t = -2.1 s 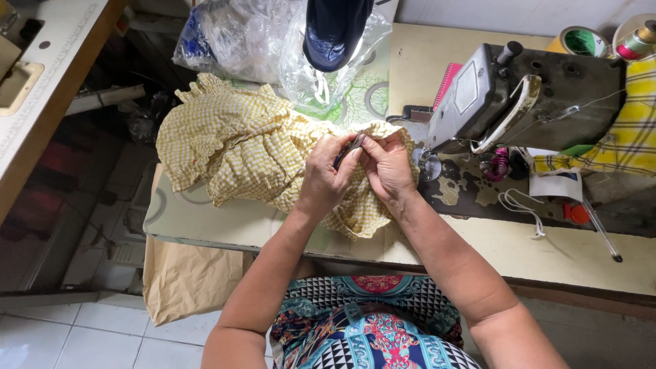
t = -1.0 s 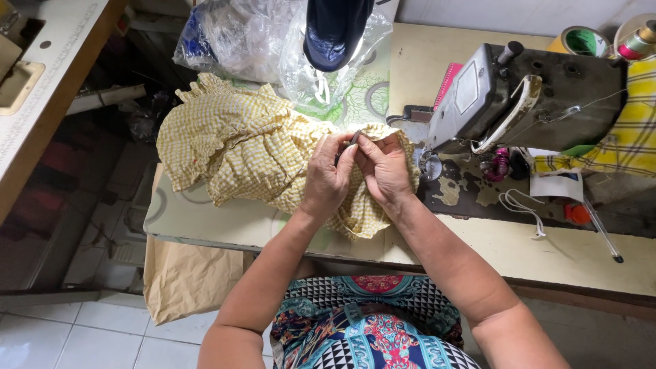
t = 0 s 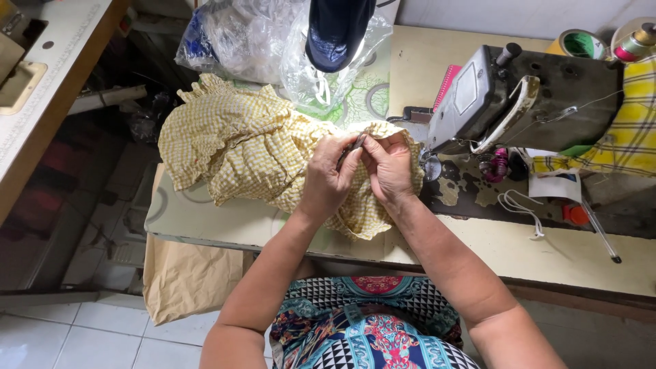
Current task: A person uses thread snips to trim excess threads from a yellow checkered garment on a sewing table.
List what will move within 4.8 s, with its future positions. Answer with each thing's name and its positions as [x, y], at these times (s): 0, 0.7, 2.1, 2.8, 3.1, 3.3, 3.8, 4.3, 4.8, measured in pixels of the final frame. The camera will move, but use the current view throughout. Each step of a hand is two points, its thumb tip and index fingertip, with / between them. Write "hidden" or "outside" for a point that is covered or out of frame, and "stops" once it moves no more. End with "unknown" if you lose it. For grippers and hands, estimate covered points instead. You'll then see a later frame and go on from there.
black thread snips: [351, 149] [351, 148] [343, 150] [353, 149] [352, 149] [350, 150] [328, 147] [338, 148] [345, 153]
left hand: [360, 149]/[359, 135] [359, 150]/[357, 135] [356, 151]/[352, 132] [360, 152]/[358, 137] [360, 151]/[359, 136] [359, 151]/[356, 136] [354, 147]/[336, 121] [349, 148]/[353, 140] [355, 156]/[358, 151]
right hand: [365, 136]/[375, 133] [361, 137]/[374, 129] [357, 133]/[375, 133] [358, 137]/[373, 130] [357, 138]/[371, 129] [358, 139]/[371, 133] [361, 136]/[374, 138] [374, 189]/[374, 174] [363, 155]/[365, 151]

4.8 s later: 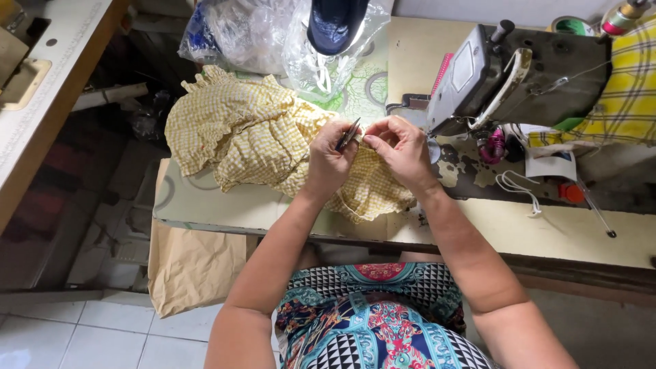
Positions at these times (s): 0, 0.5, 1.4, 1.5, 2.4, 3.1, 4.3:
black thread snips: [347, 135] [347, 137] [355, 152] [354, 152] [332, 140] [369, 170] [354, 165]
white elastic strip: [516, 180] [516, 180] [516, 180] [516, 180] [504, 173] [565, 170] [392, 165]
left hand: [357, 139]/[360, 132] [357, 139]/[360, 132] [358, 156]/[357, 155] [358, 156]/[357, 155] [357, 137]/[352, 130] [393, 162]/[393, 161] [371, 175]/[373, 185]
right hand: [364, 138]/[366, 134] [367, 135]/[370, 137] [368, 143]/[372, 142] [368, 142]/[372, 142] [504, 182]/[507, 178] [571, 162]/[574, 155] [407, 158]/[407, 155]

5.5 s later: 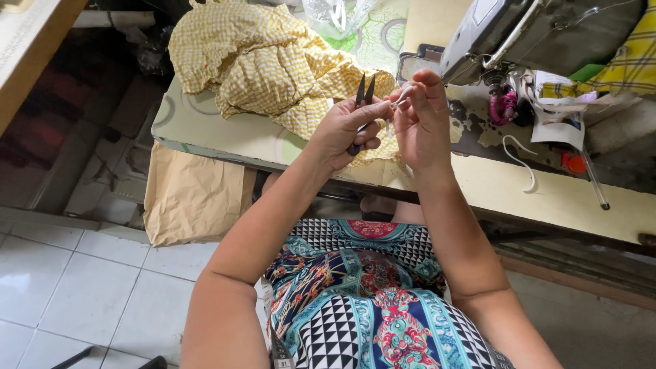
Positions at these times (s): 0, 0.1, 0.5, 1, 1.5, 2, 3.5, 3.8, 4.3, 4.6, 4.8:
yellow checkered garment: [279, 72] [279, 72] [279, 72] [279, 72] [286, 74] [282, 64] stops
black thread snips: [362, 108] [366, 112] [355, 89] [351, 69] [348, 41] [349, 41] [353, 40] [355, 44] [351, 41] [349, 40] [353, 50]
white elastic strip: [402, 98] [402, 101] [471, 127] [527, 137] stops
left hand: [384, 103]/[385, 105] [389, 109]/[388, 111] [372, 97]/[376, 95] [369, 91]/[372, 63] [351, 59]/[356, 54] [365, 51]/[363, 57] [367, 49]/[366, 59] [373, 53]/[369, 61] [371, 51]/[369, 60] [374, 53]/[374, 45] [368, 60]/[371, 57]
right hand: [416, 86]/[416, 74] [419, 89]/[418, 79] [482, 123]/[489, 118] [431, 122]/[431, 114] [383, 57]/[376, 56] [387, 41]/[385, 37] [373, 60]/[376, 59] [371, 56]/[372, 54] [382, 54]/[381, 51] [375, 64]/[388, 59] [382, 74]/[385, 75]

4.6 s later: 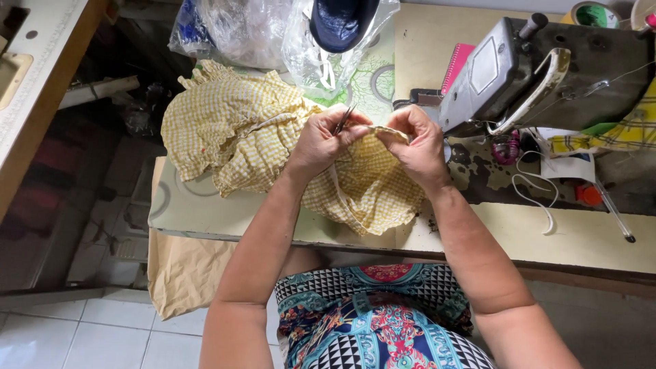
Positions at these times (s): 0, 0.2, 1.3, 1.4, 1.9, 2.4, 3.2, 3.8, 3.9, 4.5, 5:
yellow checkered garment: [282, 144] [283, 145] [285, 143] [287, 142] [287, 142] [284, 141] [285, 142] [287, 142] [288, 142] [282, 145] [269, 140]
black thread snips: [343, 121] [349, 128] [354, 118] [355, 114] [348, 119] [341, 115] [339, 115] [340, 116] [342, 117] [352, 119] [333, 107]
left hand: [370, 131]/[370, 123] [364, 135]/[368, 134] [362, 124]/[373, 121] [357, 121]/[373, 116] [372, 125]/[375, 117] [365, 125]/[368, 128] [360, 120]/[361, 125] [363, 120]/[362, 126] [364, 121]/[363, 127] [365, 126]/[361, 131] [351, 112]/[347, 118]
right hand: [372, 133]/[384, 128] [379, 139]/[383, 143] [390, 118]/[387, 116] [381, 124]/[386, 115] [369, 135]/[377, 113] [379, 123]/[380, 123] [377, 129]/[381, 121] [376, 128]/[379, 127] [376, 127]/[379, 127] [371, 135]/[372, 143] [380, 153]/[379, 155]

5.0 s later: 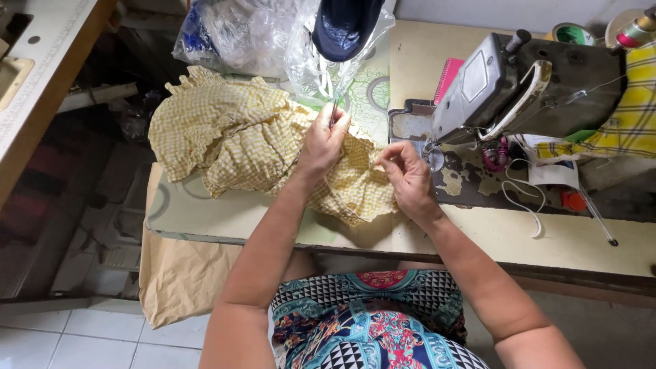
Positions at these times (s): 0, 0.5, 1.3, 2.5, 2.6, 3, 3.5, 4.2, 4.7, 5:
black thread snips: [333, 114] [333, 117] [363, 130] [370, 131] [369, 131] [371, 132] [360, 124] [350, 126] [345, 122] [346, 122]
left hand: [350, 119]/[346, 125] [351, 118]/[352, 123] [364, 138]/[370, 123] [364, 138]/[372, 129] [364, 138]/[371, 130] [363, 138]/[373, 130] [359, 131]/[362, 118] [363, 135]/[365, 135] [359, 129]/[358, 136] [365, 131]/[364, 139]
right hand: [378, 157]/[377, 160] [367, 128]/[368, 126] [380, 125]/[379, 126] [378, 127]/[376, 126] [379, 127]/[376, 126] [379, 127]/[375, 126] [363, 150]/[379, 127] [381, 124]/[373, 128] [367, 141]/[371, 137] [363, 145]/[369, 146]

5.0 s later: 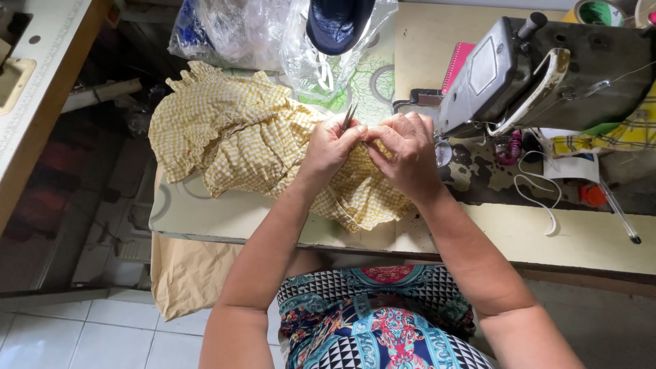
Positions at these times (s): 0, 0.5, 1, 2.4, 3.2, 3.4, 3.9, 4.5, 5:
yellow checkered garment: [275, 144] [275, 143] [273, 144] [299, 132] stops
black thread snips: [347, 118] [345, 114] [342, 122] [382, 99] [360, 110] [355, 106] [344, 116] [370, 138] [369, 137]
left hand: [368, 127]/[366, 135] [362, 121]/[359, 132] [364, 142]/[356, 116] [381, 110]/[380, 97] [376, 123]/[375, 122] [369, 115]/[370, 118] [370, 110]/[367, 96] [376, 147]/[372, 122] [377, 144]/[371, 121]
right hand: [366, 142]/[371, 143] [369, 140]/[363, 139] [376, 131]/[374, 129] [388, 117]/[388, 119] [385, 117]/[386, 117] [385, 117]/[385, 118] [381, 118]/[382, 118] [379, 123]/[378, 121] [381, 127]/[378, 124]

